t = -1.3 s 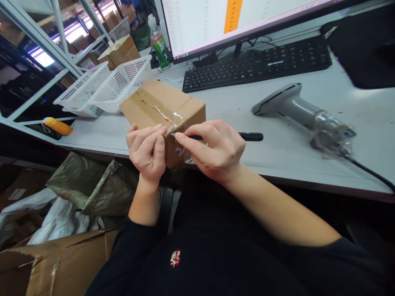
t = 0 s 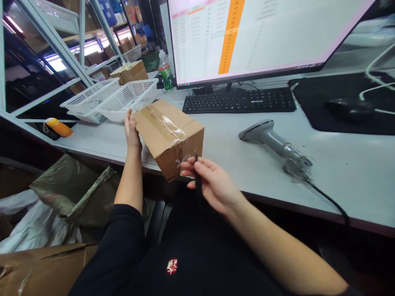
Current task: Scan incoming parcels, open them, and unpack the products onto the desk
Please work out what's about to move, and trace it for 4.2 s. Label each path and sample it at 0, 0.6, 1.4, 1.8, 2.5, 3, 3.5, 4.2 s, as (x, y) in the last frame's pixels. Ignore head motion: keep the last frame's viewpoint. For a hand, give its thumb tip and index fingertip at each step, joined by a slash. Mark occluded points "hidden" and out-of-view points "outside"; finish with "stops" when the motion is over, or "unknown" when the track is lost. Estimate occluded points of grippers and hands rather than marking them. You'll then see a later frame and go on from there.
brown cardboard shipping box: (169, 138) (181, 130) (188, 134) (192, 133) (192, 133) (193, 133) (186, 131) (190, 140)
slim black craft knife: (198, 179) (211, 138) (239, 163) (241, 163) (243, 158) (268, 150) (245, 153) (247, 89)
left hand: (129, 116)/(129, 109) (165, 162)/(146, 144) (187, 153)/(189, 144) (191, 152)/(190, 140) (192, 151)/(191, 144) (192, 152)/(193, 147) (221, 159)/(225, 146) (171, 157)/(168, 149)
right hand: (195, 160)/(190, 158) (211, 120)/(212, 120) (215, 159)/(203, 153) (207, 159)/(194, 152) (209, 151)/(199, 144) (227, 140)/(217, 134) (239, 138)/(233, 130) (245, 96)/(244, 86)

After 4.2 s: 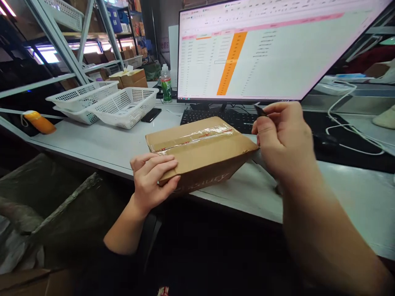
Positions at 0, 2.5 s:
brown cardboard shipping box: (201, 155) (192, 162)
slim black craft knife: (262, 113) (329, 177)
left hand: (178, 171)/(176, 162) (181, 141)/(181, 135)
right hand: (254, 118)/(253, 109) (200, 150)/(199, 146)

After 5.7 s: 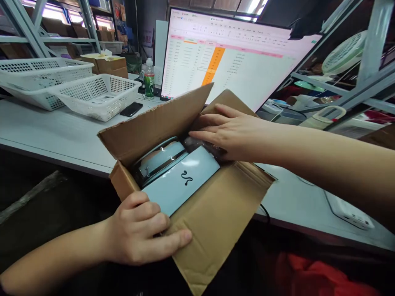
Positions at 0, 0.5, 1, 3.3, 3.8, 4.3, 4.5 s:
brown cardboard shipping box: (185, 185) (196, 196) (81, 152) (110, 167) (70, 159) (85, 174) (86, 172)
small bubble-wrapped packet: (204, 146) (219, 148) (209, 126) (183, 150) stops
round clear pouch with blue trim: (159, 160) (159, 160) (159, 160) hidden (151, 127) (153, 128) (154, 128)
light blue product box: (182, 181) (182, 181) (182, 181) (182, 181) (182, 181) (93, 177) (88, 153)
left hand: (173, 229)/(190, 234) (172, 236)/(188, 243) (96, 209)/(112, 196) (99, 207)/(115, 203) (45, 210)/(74, 204) (93, 226)/(107, 217) (89, 223)/(106, 213)
right hand: (206, 152)/(190, 142) (223, 135)/(212, 143) (221, 131)/(224, 124) unknown

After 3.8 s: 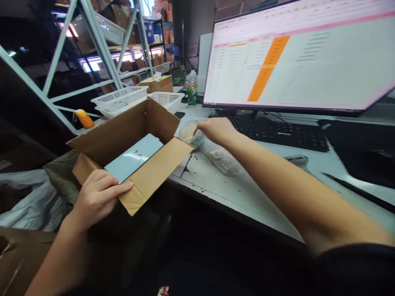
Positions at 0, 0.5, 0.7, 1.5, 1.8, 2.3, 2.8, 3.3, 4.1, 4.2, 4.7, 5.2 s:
brown cardboard shipping box: (133, 155) (142, 164) (143, 163) (121, 130) (127, 131) stops
light blue product box: (135, 158) (137, 173) (137, 154) (234, 106) (218, 133) (207, 153) (198, 145) (198, 143) (204, 159) (213, 174) (219, 177) (219, 180)
left hand: (117, 185)/(132, 185) (141, 203)/(150, 200) (139, 200)/(150, 197) (106, 141)/(86, 125) (183, 175)/(179, 157) (211, 189)/(221, 164) (183, 150)/(181, 139) (191, 155)/(189, 149) (197, 180)/(182, 166) (200, 201)/(182, 181) (194, 192)/(179, 175) (200, 197)/(184, 173)
right hand: (203, 123)/(198, 124) (148, 187)/(131, 168) (152, 160)/(128, 140) (228, 114)/(226, 108) (234, 130)/(219, 127) (211, 173)/(197, 175) (224, 152)/(228, 137) (206, 164)/(206, 146) (209, 178)/(230, 138) (219, 190)/(234, 140) (226, 190)/(232, 155) (223, 194)/(231, 159)

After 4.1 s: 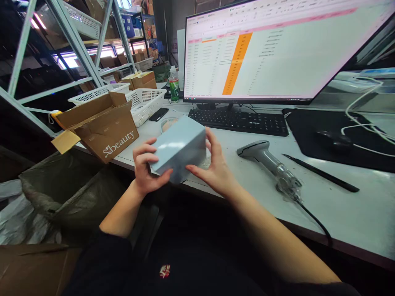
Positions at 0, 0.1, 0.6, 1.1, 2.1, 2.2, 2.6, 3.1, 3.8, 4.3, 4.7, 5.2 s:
light blue product box: (179, 148) (186, 161) (195, 164) (195, 167) (196, 164) (198, 165) (194, 179) (192, 181) (194, 187) (197, 175) (193, 149) (174, 132)
left hand: (173, 168)/(158, 157) (174, 186)/(156, 170) (173, 180)/(156, 165) (176, 183)/(161, 163) (159, 177)/(158, 162) (157, 176)/(158, 162) (158, 161)/(158, 153) (159, 165)/(159, 160) (159, 170)/(157, 166) (162, 160)/(160, 153) (178, 145)/(173, 131) (155, 125)/(155, 125)
right hand: (185, 166)/(202, 127) (193, 175)/(205, 129) (201, 175)/(208, 144) (198, 179)/(207, 147) (201, 178)/(210, 147) (200, 178)/(210, 148) (204, 188)/(215, 167) (205, 190)/(222, 175) (218, 195)/(225, 181) unknown

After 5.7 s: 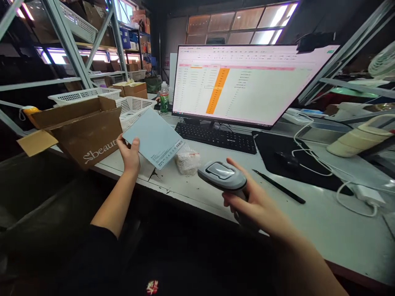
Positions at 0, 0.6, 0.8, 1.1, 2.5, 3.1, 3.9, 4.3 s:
round clear pouch with blue trim: (157, 139) (157, 139) (157, 139) (157, 139) hidden (181, 167) (192, 190) (198, 220)
light blue product box: (153, 138) (151, 138) (140, 137) hidden (121, 137) stops
gray barcode scanner: (230, 184) (242, 181) (245, 180) (248, 179) (256, 187) stops
left hand: (138, 137)/(126, 134) (136, 138)/(123, 132) (130, 138)/(113, 127) unknown

